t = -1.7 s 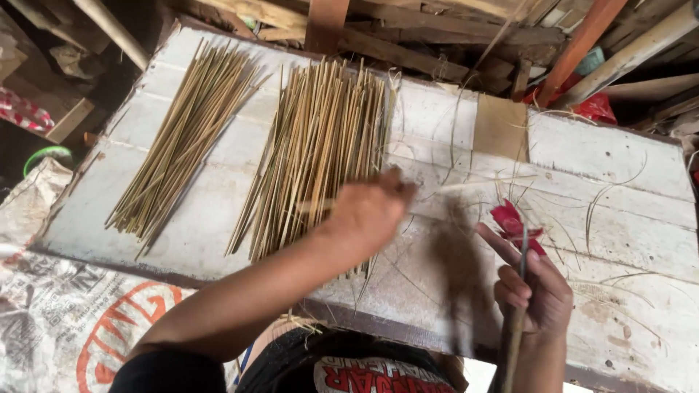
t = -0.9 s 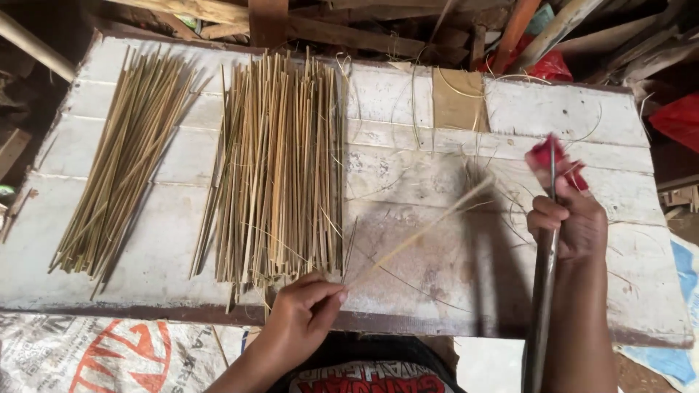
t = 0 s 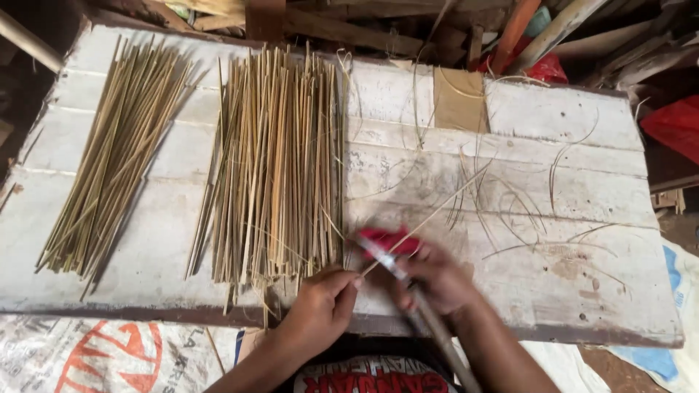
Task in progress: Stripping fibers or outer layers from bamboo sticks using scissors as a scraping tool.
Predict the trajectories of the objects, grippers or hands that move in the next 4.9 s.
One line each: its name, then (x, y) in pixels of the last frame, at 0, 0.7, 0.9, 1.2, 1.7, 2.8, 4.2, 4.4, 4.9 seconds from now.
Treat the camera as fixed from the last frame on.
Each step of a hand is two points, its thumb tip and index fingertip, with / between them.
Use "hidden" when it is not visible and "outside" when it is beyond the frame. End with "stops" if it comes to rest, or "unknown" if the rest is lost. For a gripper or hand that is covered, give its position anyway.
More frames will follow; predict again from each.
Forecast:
long-handled knife: (427, 314) (510, 288) (472, 299) (500, 285) (490, 286) (462, 290) (491, 273) (394, 315) (436, 309)
thin bamboo stick: (421, 226) (409, 248) (402, 234) (408, 242) (399, 243) (405, 239) (398, 240) (374, 242) (382, 247)
left hand: (356, 284)/(361, 293) (337, 310)/(352, 300) (341, 301)/(348, 296) (335, 306)/(340, 309) (323, 302)/(327, 311) (326, 297)/(332, 294) (324, 293)/(332, 286) (334, 274)/(339, 274) (317, 281)/(329, 280)
right hand: (399, 266)/(382, 246) (483, 203)/(479, 188) (453, 228)/(446, 215) (465, 213)/(449, 183) (455, 207)/(451, 199) (436, 232)/(428, 230) (467, 206)/(455, 190) (370, 270)/(362, 247) (413, 242)/(403, 228)

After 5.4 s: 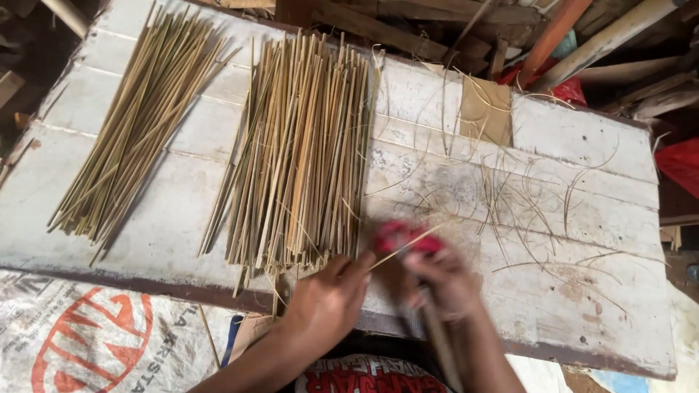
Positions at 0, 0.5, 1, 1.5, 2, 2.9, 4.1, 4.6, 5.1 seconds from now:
long-handled knife: (435, 325) (457, 310) (502, 295) (485, 299) (487, 299) (442, 318) (466, 296) (481, 289) (463, 303)
thin bamboo stick: (402, 248) (406, 254) (412, 252) (310, 128) (399, 243) (406, 244) (403, 244) (396, 255) (401, 246)
left hand: (360, 274)/(366, 252) (363, 285)/(372, 284) (376, 278)/(386, 285) (337, 198)/(345, 186) (305, 269)/(327, 250) (350, 287)/(360, 289) (350, 293)/(362, 290) (339, 301)/(346, 297) (341, 286)/(347, 284)
right hand: (417, 258)/(407, 242) (433, 253)/(417, 226) (503, 238)/(495, 215) (486, 249)/(472, 229) (483, 247)/(473, 225) (427, 257)/(421, 224) (443, 239)/(429, 209) (463, 232)/(451, 191) (450, 240)/(442, 230)

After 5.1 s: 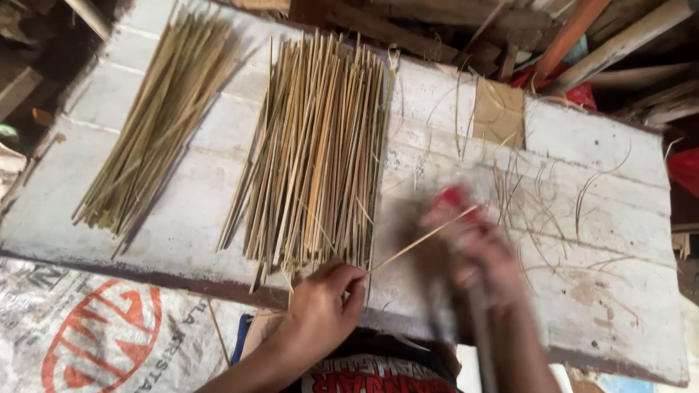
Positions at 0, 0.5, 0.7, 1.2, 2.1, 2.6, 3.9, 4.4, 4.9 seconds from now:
long-handled knife: (476, 300) (472, 304) (439, 314) (421, 313) (476, 286) (359, 202) (487, 293) (436, 321) (454, 322)
thin bamboo stick: (417, 242) (424, 243) (420, 239) (419, 236) (397, 244) (197, 121) hidden hidden hidden
thin bamboo stick: hidden hidden hidden hidden hidden hidden (359, 195) (464, 221) (461, 219)
left hand: (357, 280)/(363, 279) (364, 274)/(368, 277) (364, 269)/(368, 275) (365, 264)/(367, 265) (321, 275)/(327, 283) (174, 178)/(177, 178) (322, 218)/(331, 207) (387, 267)/(394, 263) (386, 273)/(394, 275)
right hand: (464, 238)/(456, 228) (457, 244)/(456, 245) (416, 261)/(408, 244) (401, 266)/(385, 249) (470, 221)/(464, 211) (290, 122)/(292, 117) (486, 243)/(460, 195) (412, 263)/(399, 239) (439, 259)/(443, 224)

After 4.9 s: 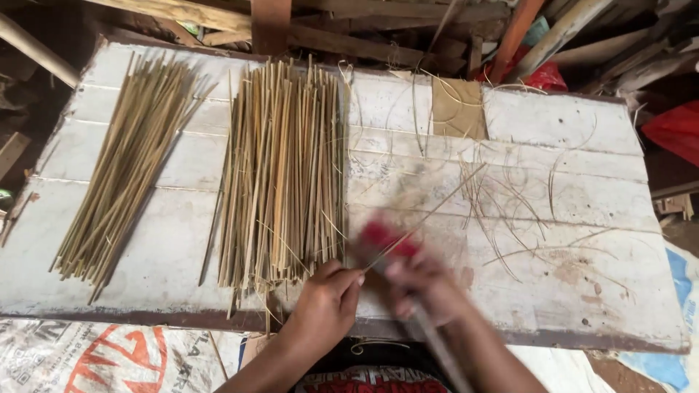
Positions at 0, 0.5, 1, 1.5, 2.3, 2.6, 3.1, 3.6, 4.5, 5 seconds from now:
long-handled knife: (426, 325) (540, 274) (533, 271) (531, 274) (405, 330) (522, 270) (518, 273) (505, 283) (463, 296) (437, 307)
thin bamboo stick: (419, 223) (429, 249) (426, 238) (429, 240) (405, 233) (407, 246) (400, 256) (409, 245) (398, 248) (381, 257)
left hand: (353, 285)/(362, 286) (342, 302)/(353, 295) (342, 304)/(353, 297) (342, 308)/(356, 307) (342, 299)/(361, 280) (333, 319)/(353, 306) (325, 320)/(340, 314) (330, 305)/(339, 298) (318, 307)/(326, 297) (337, 297)/(342, 295)
right hand: (404, 265)/(406, 229) (526, 201)/(514, 179) (512, 199)/(496, 170) (514, 190)/(505, 191) (376, 282)/(359, 258) (497, 198)/(484, 178) (493, 197)/(472, 184) (475, 215)/(469, 208) (434, 241)/(427, 237) (406, 255)/(398, 242)

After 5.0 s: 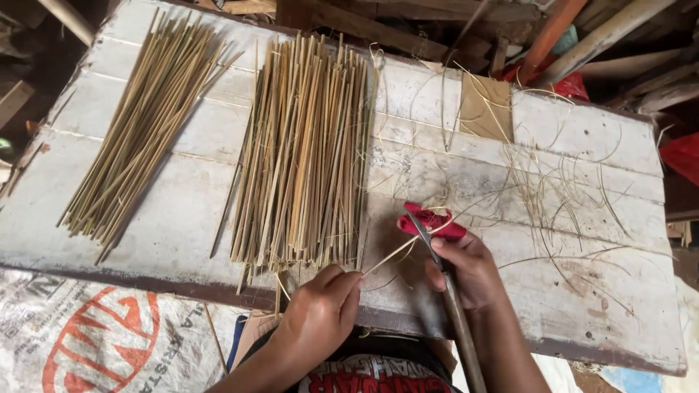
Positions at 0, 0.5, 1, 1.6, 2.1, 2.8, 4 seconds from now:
long-handled knife: (454, 302) (495, 290) (501, 312) (484, 306) (420, 322) (471, 310) (446, 312)
thin bamboo stick: (404, 247) (347, 179) (281, 191) (407, 242) (431, 235) (432, 236) (417, 231)
left hand: (355, 283)/(361, 281) (334, 251)/(343, 251) (325, 225)/(324, 211) (322, 278)/(315, 241) (362, 272)/(369, 273) (362, 288)/(373, 292) (358, 288)/(373, 285)
right hand: (427, 247)/(419, 233) (491, 237)/(480, 195) (513, 250)/(483, 240) (476, 244)/(460, 236) (399, 269)/(385, 247) (448, 246)/(427, 217) (427, 247)/(419, 214)

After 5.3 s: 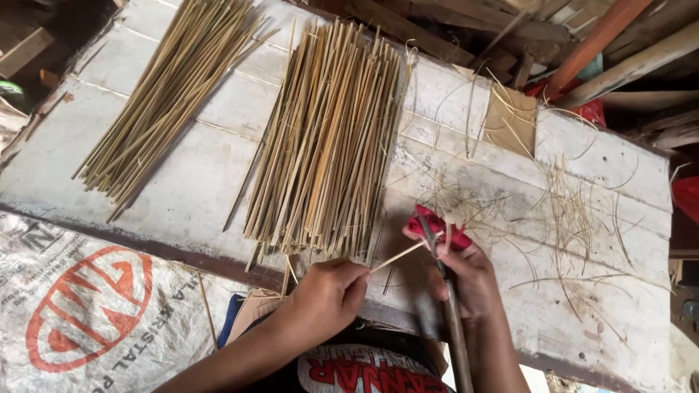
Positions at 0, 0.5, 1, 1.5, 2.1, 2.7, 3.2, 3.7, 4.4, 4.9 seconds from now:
long-handled knife: (451, 302) (408, 312) (441, 315) (451, 308) (482, 315) (406, 323) (451, 321) (463, 309) (484, 253) (416, 238)
thin bamboo stick: (402, 253) (397, 250) (393, 253) (398, 256) (256, 274) (426, 238) (442, 232) (405, 246) (200, 123) hidden
left hand: (363, 286)/(369, 296) (362, 271)/(364, 277) (360, 273)/(364, 276) (349, 270)/(352, 289) (323, 240)/(321, 234) (361, 284)/(369, 291) (357, 264)/(361, 271) (315, 283)/(322, 284) (142, 203)/(146, 227) (142, 145)/(117, 121)
right hand: (434, 255)/(418, 232) (402, 266)/(404, 241) (421, 259)/(406, 232) (439, 253)/(426, 234) (535, 235)/(454, 211) (392, 277)/(369, 243) (437, 254)/(433, 213) (445, 247)/(426, 229) (479, 181)/(468, 163) (398, 177)/(384, 154)

